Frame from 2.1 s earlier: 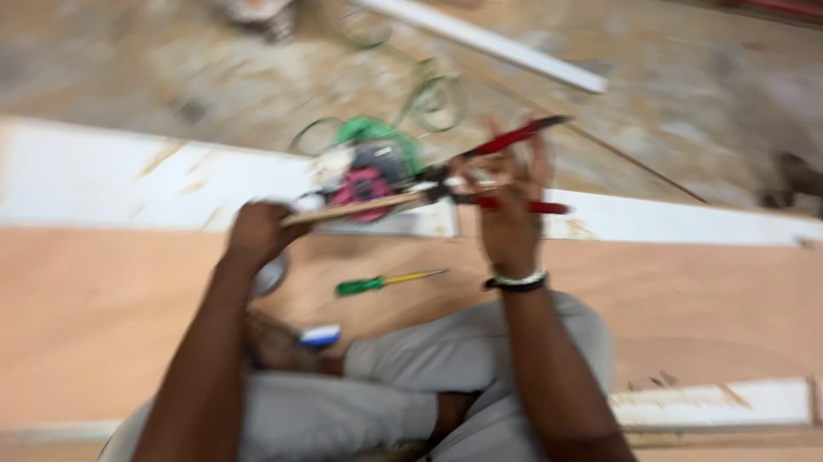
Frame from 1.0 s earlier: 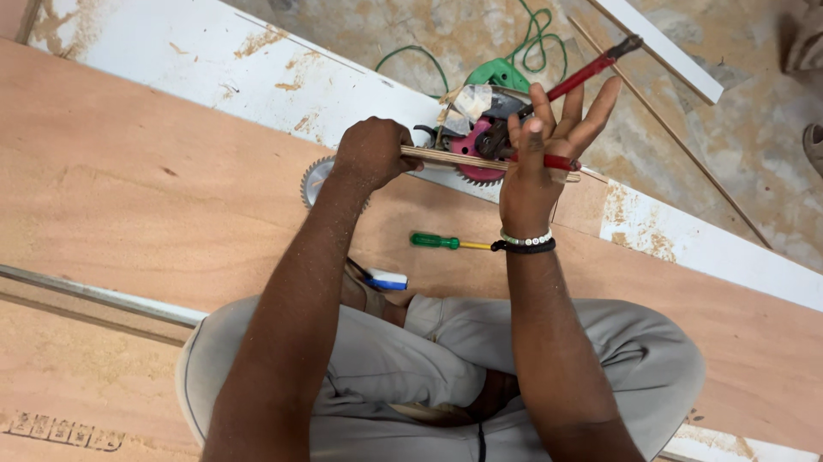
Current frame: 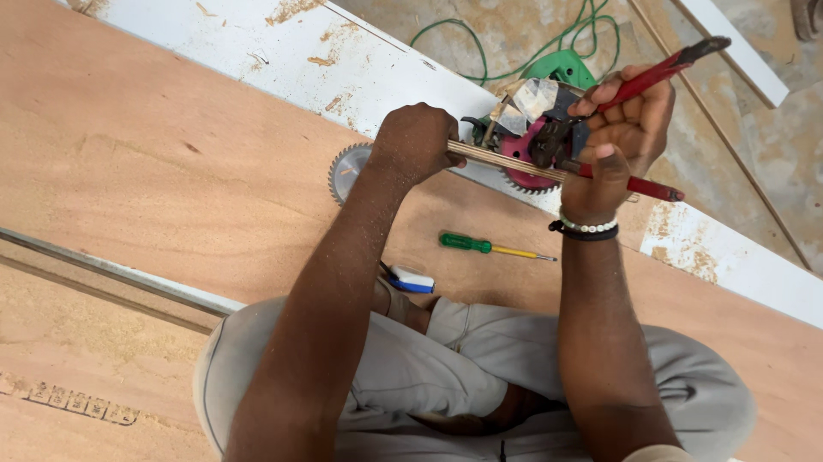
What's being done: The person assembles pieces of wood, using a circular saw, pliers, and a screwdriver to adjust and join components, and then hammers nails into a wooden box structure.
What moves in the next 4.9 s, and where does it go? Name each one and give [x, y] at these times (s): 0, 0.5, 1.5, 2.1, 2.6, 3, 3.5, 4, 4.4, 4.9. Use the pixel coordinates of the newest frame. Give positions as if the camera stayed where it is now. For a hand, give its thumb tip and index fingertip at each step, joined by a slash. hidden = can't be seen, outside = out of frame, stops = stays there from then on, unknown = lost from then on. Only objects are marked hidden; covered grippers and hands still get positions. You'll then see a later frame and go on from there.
red-handled pliers: [611, 135] [596, 135] [643, 136] [626, 108] [639, 152] [622, 128] [639, 122] [655, 109] [649, 113] [645, 123]
left hand: [460, 166]/[446, 150] [451, 155]/[440, 138] [505, 161]/[522, 177] [504, 151]/[514, 162] [500, 151]/[517, 167] [503, 150]/[515, 168] [507, 144]/[518, 165] [506, 146]/[517, 167] stops
right hand: [611, 138]/[635, 73] [586, 162]/[556, 88] [627, 152]/[620, 54] [629, 145]/[594, 70] [630, 153]/[719, 102] [622, 117]/[712, 80] [593, 114]/[618, 76] [647, 112]/[667, 57] [621, 134]/[650, 64] [631, 159]/[615, 66]

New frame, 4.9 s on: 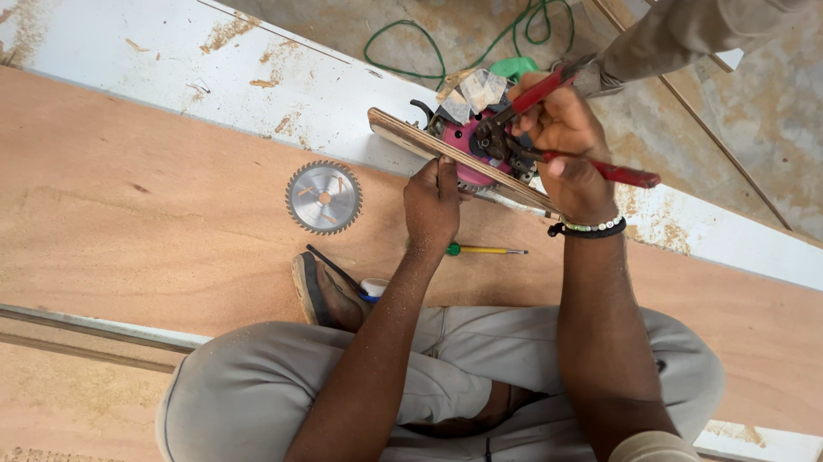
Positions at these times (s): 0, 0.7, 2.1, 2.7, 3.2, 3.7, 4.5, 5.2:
green circular saw with wooden base: [476, 127] [472, 133] [359, 155] [486, 132] [478, 117] [452, 121] [485, 90] [343, 88]
red-handled pliers: [556, 132] [553, 101] [552, 181] [570, 259] [573, 286] stops
left hand: [448, 157]/[463, 179] [447, 155]/[465, 170] [394, 182]/[399, 182] [445, 148]/[454, 150] [438, 149]/[440, 138] [401, 104]/[413, 117] [475, 161]/[491, 163] [366, 158]/[365, 156]
right hand: [556, 165]/[534, 70] [557, 152]/[505, 88] [508, 191]/[497, 167] [551, 271]/[565, 260] [516, 233]/[525, 188] [492, 214]/[496, 203] [513, 164]/[525, 195] [391, 103]/[407, 133]

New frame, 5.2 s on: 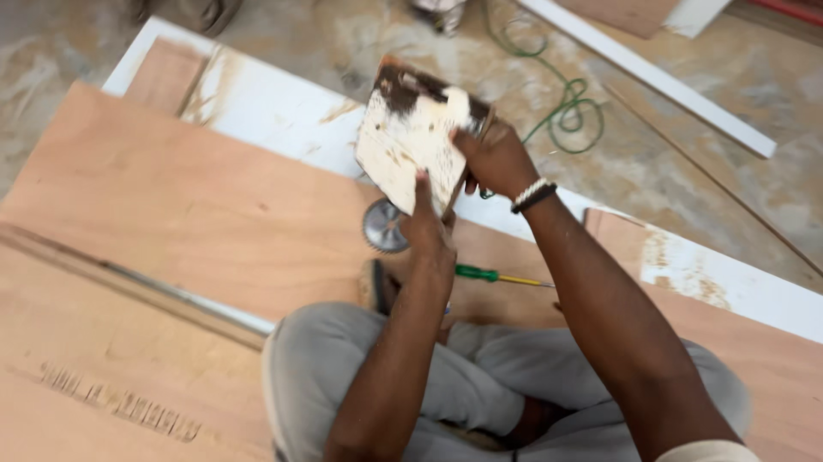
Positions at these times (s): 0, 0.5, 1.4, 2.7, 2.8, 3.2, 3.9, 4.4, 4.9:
green circular saw with wooden base: [418, 135] [277, 197] [296, 206] stops
silver toothed saw blade: [386, 226] [386, 226] [396, 224] [433, 250] [436, 254] [514, 220] [527, 212] [527, 213] [498, 192]
left hand: [427, 183]/[426, 185] [279, 222]/[300, 217] [430, 227]/[394, 213] [447, 273]/[410, 224] [446, 266]/[408, 227] [517, 250]/[523, 243] [497, 237]/[485, 197] [483, 208]/[491, 218] [471, 192]/[475, 198]
right hand: [450, 138]/[459, 162] [285, 151]/[306, 176] [489, 285]/[486, 270] [484, 286]/[498, 285] [484, 286]/[498, 285] [545, 202]/[516, 212] [570, 192]/[540, 192] [548, 206]/[550, 185] [557, 203]/[538, 192]

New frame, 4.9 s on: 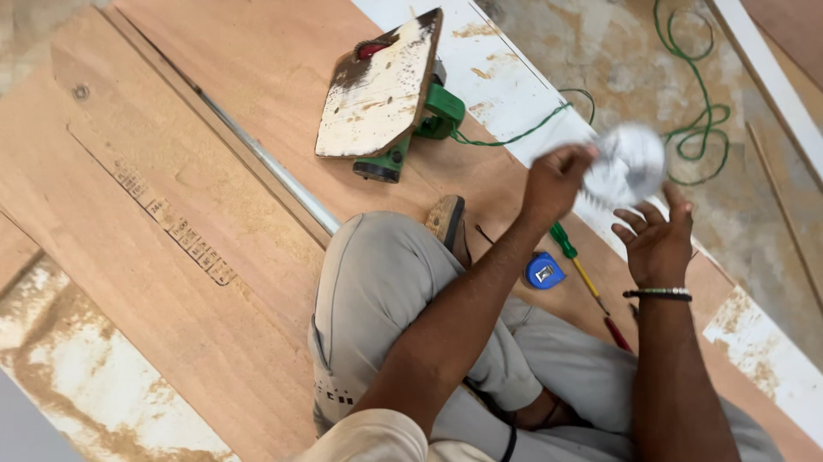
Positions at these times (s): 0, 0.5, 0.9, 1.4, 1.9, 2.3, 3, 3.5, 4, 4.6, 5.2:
red-handled pliers: [620, 336] [620, 336] [620, 336] [620, 336] [683, 350] outside [717, 195] [732, 209] [688, 236] [724, 280] hidden
silver toothed saw blade: [624, 167] [575, 185] [510, 283] [526, 294] [528, 262] [695, 294] [587, 222] [600, 254] [598, 255] [676, 288] outside
green and yellow screwdriver: [575, 261] [571, 246] [717, 258] [673, 370] [698, 400] outside [696, 232] [717, 241] [701, 255] [789, 384] outside
blue and white tape measure: [544, 271] [544, 271] [548, 269] [564, 270] [566, 246] [777, 291] [643, 197] [659, 213] [673, 213] [813, 237] outside
left hand: [592, 156]/[590, 165] [564, 141]/[559, 165] [556, 266]/[525, 251] [571, 296]/[539, 263] [573, 262]/[534, 241] [773, 274]/[723, 279] [627, 168]/[635, 213] [653, 194]/[655, 220] [657, 194]/[674, 228] [801, 217]/[772, 253] outside
right hand: [675, 205]/[656, 186] [572, 251]/[581, 244] [706, 273]/[717, 259] [658, 375]/[674, 359] [684, 392]/[691, 386] outside [692, 238]/[674, 231] [700, 246]/[690, 242] [693, 259]/[679, 259] [769, 385]/[776, 357] outside

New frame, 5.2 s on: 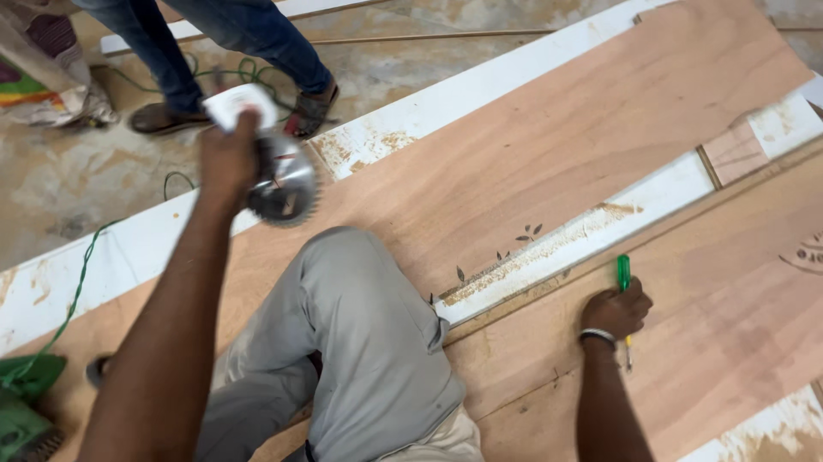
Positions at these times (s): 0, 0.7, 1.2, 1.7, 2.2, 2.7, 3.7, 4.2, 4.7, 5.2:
silver toothed saw blade: [278, 182] [367, 46] outside outside outside outside outside outside hidden hidden
green and yellow screwdriver: [625, 302] [610, 283] [621, 271] [616, 225] outside outside outside outside outside outside
blue and white tape measure: [242, 108] outside outside outside outside outside outside outside outside outside
left hand: [254, 102]/[265, 127] outside outside outside outside outside outside outside outside outside
right hand: [614, 289]/[632, 277] [607, 282]/[625, 283] [610, 272]/[629, 271] [611, 253]/[623, 253] unknown

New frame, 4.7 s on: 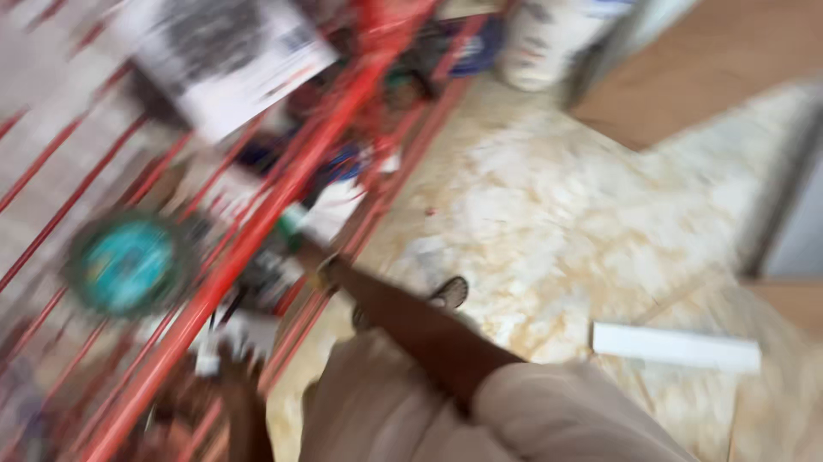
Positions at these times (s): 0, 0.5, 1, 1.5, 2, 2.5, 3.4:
green and yellow screwdriver: [293, 235] [426, 234] [762, 276] [815, 286] outside outside outside
blue and white tape measure: [219, 349] [398, 267] [735, 255] [807, 272] outside outside outside
left hand: [233, 349]/[229, 337] [416, 269]/[414, 270] [720, 274]/[709, 260] [802, 284]/[779, 276] outside outside outside
right hand: [289, 261]/[296, 258] [421, 239]/[414, 245] [722, 263]/[707, 267] [788, 274]/[773, 280] outside outside outside

